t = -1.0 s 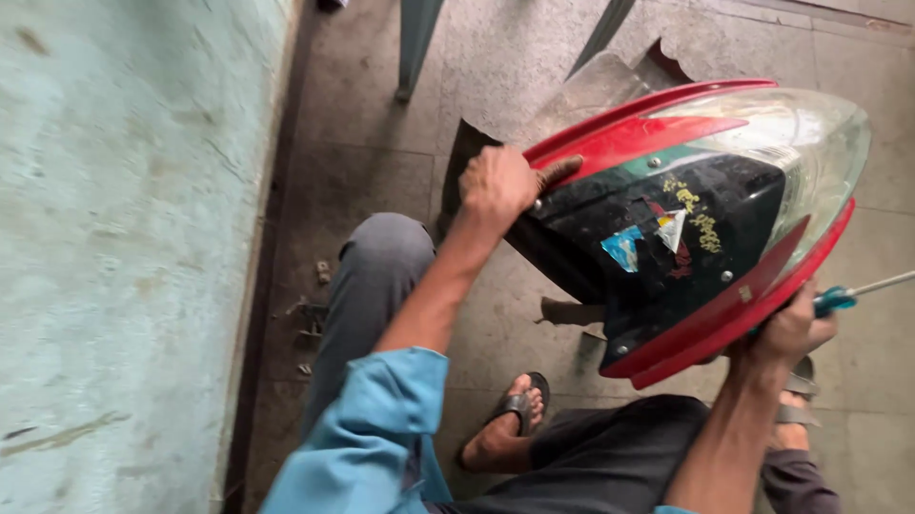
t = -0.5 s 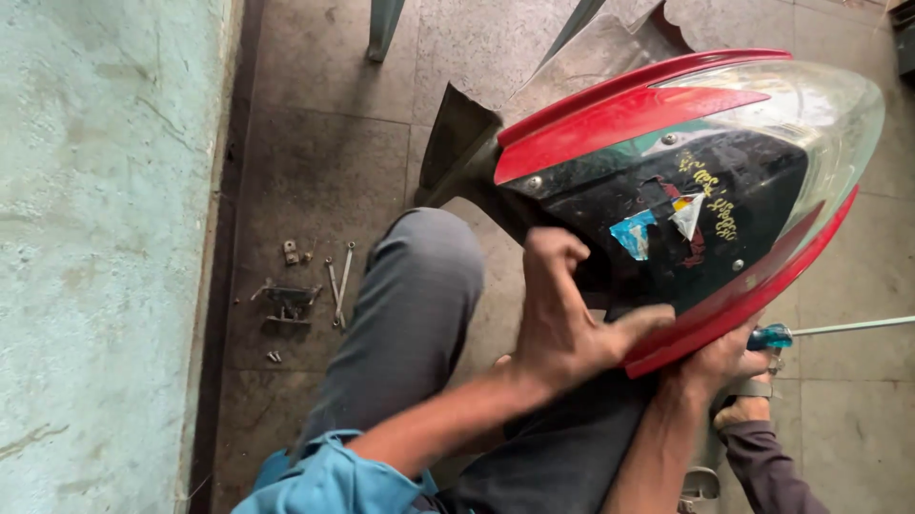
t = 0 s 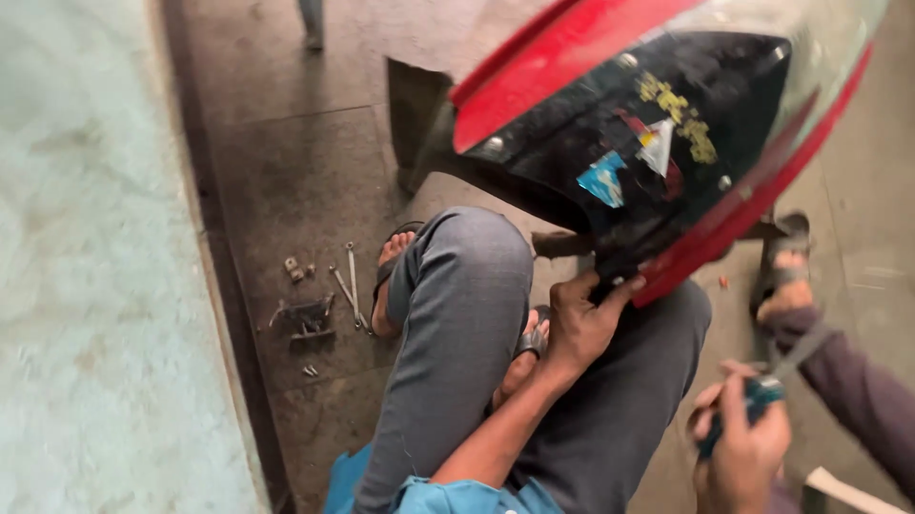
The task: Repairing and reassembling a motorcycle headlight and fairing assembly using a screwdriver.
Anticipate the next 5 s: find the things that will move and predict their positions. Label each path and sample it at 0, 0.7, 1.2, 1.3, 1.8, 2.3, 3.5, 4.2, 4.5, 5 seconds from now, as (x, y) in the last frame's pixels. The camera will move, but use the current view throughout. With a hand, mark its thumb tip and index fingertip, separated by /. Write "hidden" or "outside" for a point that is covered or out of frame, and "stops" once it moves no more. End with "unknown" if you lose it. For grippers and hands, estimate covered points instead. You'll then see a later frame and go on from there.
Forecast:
red and black motorcycle headlight fairing: (678, 117) (631, 141) (640, 146) (639, 148) (639, 151) (640, 149) (642, 155) stops
screwdriver with teal handle: (772, 380) (653, 453) (660, 447) (662, 452) (655, 453) (657, 454) (659, 454) (656, 456) (657, 458) (668, 439)
left hand: (639, 284)/(630, 274) (647, 312)/(612, 274) (652, 317)/(615, 281) (653, 317)/(615, 282) (647, 320)/(611, 284) (643, 321)/(610, 289) (649, 326)/(612, 292) (650, 326)/(611, 295) (649, 328)/(613, 293) (638, 320)/(616, 286)
right hand: (750, 382)/(741, 377) (654, 496)/(682, 475) (657, 492)/(685, 468) (659, 493)/(686, 471) (650, 497)/(676, 473) (650, 496)/(675, 472) (647, 494)/(675, 473) (643, 496)/(669, 473) (649, 499)/(676, 475) outside/(674, 458)

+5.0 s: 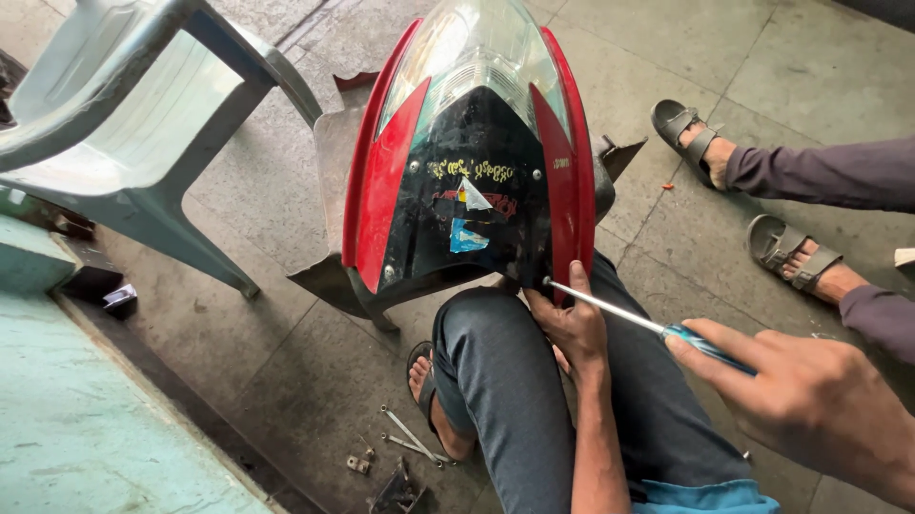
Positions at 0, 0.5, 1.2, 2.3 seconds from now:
red and black motorcycle headlight fairing: (476, 161) (480, 153) (481, 152) (503, 150)
screwdriver with teal handle: (663, 331) (662, 311) (667, 313) (711, 294)
left hand: (575, 265)/(543, 254) (574, 260)/(554, 254) (572, 259)/(560, 255) (583, 254)/(569, 247)
right hand: (729, 382)/(676, 342) (712, 364)/(665, 306) (684, 338)/(694, 314) (722, 310)/(726, 287)

